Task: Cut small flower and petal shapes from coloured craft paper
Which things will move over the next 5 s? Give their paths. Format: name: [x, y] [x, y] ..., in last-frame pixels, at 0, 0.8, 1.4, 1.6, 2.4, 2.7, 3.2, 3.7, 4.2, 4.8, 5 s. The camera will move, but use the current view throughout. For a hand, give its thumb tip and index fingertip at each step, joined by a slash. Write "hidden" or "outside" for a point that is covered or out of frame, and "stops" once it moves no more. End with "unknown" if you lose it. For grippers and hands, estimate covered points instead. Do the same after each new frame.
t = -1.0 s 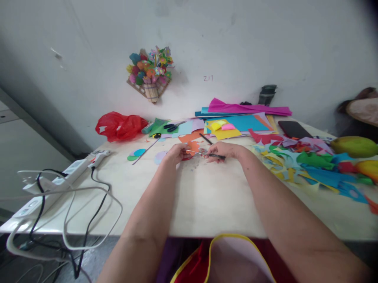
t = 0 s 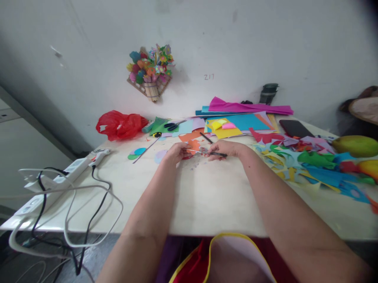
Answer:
black-handled scissors: [210, 153] [209, 153] [213, 135] [208, 134] [207, 135] [207, 135] [212, 133] [206, 138] [207, 135] [211, 140] [208, 141]
orange paper flower: [193, 146] [192, 144] [192, 140] [194, 140] [195, 140] [194, 140] [197, 144] [204, 152] [200, 146] [192, 140] [186, 138]
left hand: [189, 148]/[189, 145] [189, 146]/[187, 143] [189, 142]/[188, 139] [192, 143]/[190, 139] [194, 143]/[191, 139] [192, 142]/[190, 139] [196, 145]/[192, 144] [202, 152]/[197, 149] [199, 146]/[193, 147] [193, 139]/[187, 141] [186, 137]/[182, 138]
right hand: [205, 163]/[207, 160] [204, 163]/[209, 160] [205, 141]/[210, 136] [200, 144]/[205, 136] [200, 144]/[204, 137] [202, 144]/[205, 137] [205, 142]/[209, 135] [204, 148]/[203, 139] [202, 144]/[205, 137] [200, 142]/[206, 140] [201, 143]/[206, 146]

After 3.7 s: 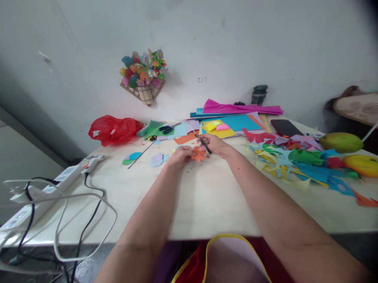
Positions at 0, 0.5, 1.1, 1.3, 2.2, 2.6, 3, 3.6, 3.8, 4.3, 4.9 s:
black-handled scissors: [200, 140] [201, 137] [205, 142] [203, 143] [193, 152] [192, 152] stops
orange paper flower: [198, 154] [195, 148] [187, 143] [181, 141] stops
left hand: [196, 154]/[192, 151] [194, 149]/[188, 150] [187, 142]/[182, 144] [181, 139]/[177, 141] [177, 141]/[174, 141] stops
right hand: [198, 150]/[197, 141] [196, 147]/[199, 139] [195, 144]/[201, 142] [196, 145]/[201, 148] [185, 152]/[193, 156] [182, 151]/[190, 155] stops

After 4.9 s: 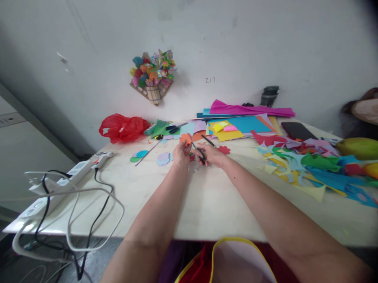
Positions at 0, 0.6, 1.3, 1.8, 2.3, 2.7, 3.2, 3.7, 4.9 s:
black-handled scissors: [197, 152] [197, 152] [210, 149] [213, 154] stops
orange paper flower: [185, 139] [185, 139] [185, 140] [192, 144] [195, 147] stops
left hand: [185, 141]/[183, 141] [185, 142]/[182, 140] [184, 140]/[181, 139] [190, 145]/[189, 142] stops
right hand: [186, 151]/[196, 155] [187, 152]/[195, 155] [204, 154]/[211, 158] [207, 165]/[212, 162] [207, 165]/[211, 162] [207, 165]/[210, 162] stops

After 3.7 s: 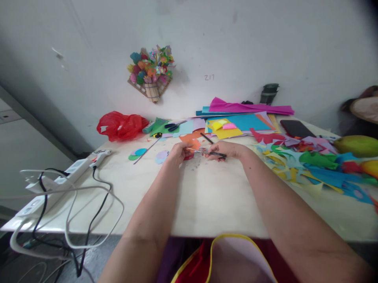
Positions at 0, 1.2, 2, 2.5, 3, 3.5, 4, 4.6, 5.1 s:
black-handled scissors: [210, 153] [209, 152] [209, 152] [211, 137] [208, 135] [207, 135] [207, 135] [211, 140] [208, 148]
orange paper flower: [194, 145] [194, 143] [191, 142] [188, 139] [194, 138] [195, 138] [194, 139] [190, 139] [190, 141]
left hand: [191, 146]/[190, 143] [191, 145]/[189, 143] [189, 143]/[187, 140] [186, 139]/[183, 138] [194, 137]/[189, 139] [194, 137]/[190, 139] [193, 138]/[189, 138] stops
right hand: [204, 162]/[208, 159] [205, 160]/[207, 159] [203, 161]/[208, 159] [204, 144]/[208, 140] [196, 139]/[204, 136] [196, 140]/[204, 136] [197, 140]/[204, 137] [202, 145]/[206, 142] [201, 152]/[207, 154]

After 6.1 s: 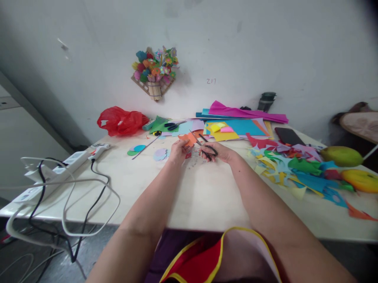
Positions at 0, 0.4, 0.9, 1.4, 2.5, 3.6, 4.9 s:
orange paper flower: [190, 140] [190, 140] [189, 140] [189, 141] [189, 141] [188, 142] [200, 149]
left hand: [189, 140]/[184, 141] [189, 140]/[184, 140] [189, 139]/[184, 139] [189, 140]/[185, 138] [188, 140]/[185, 138] [188, 142]/[185, 139] [201, 150]/[195, 150]
right hand: [197, 149]/[201, 153] [198, 148]/[201, 152] [198, 148]/[202, 152] [198, 149]/[203, 153] [197, 150]/[203, 153] [197, 151]/[203, 153] [202, 149]/[203, 141]

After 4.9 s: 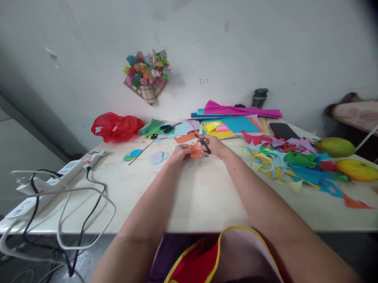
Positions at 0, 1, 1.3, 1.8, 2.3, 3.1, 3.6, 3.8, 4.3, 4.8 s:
black-handled scissors: [201, 141] [205, 146] [208, 149] [206, 153] [204, 154] [203, 154] stops
orange paper flower: [196, 150] [184, 139] [181, 138] [182, 141] [184, 144] [187, 144] stops
left hand: [196, 151]/[191, 151] [189, 141]/[184, 141] [186, 139]/[182, 139] [183, 142]/[180, 141] [183, 144]/[180, 143] stops
right hand: [197, 149]/[198, 142] [198, 152]/[203, 152] [202, 156]/[208, 156] [202, 161]/[206, 158] [200, 163]/[205, 160] [196, 164]/[202, 159] stops

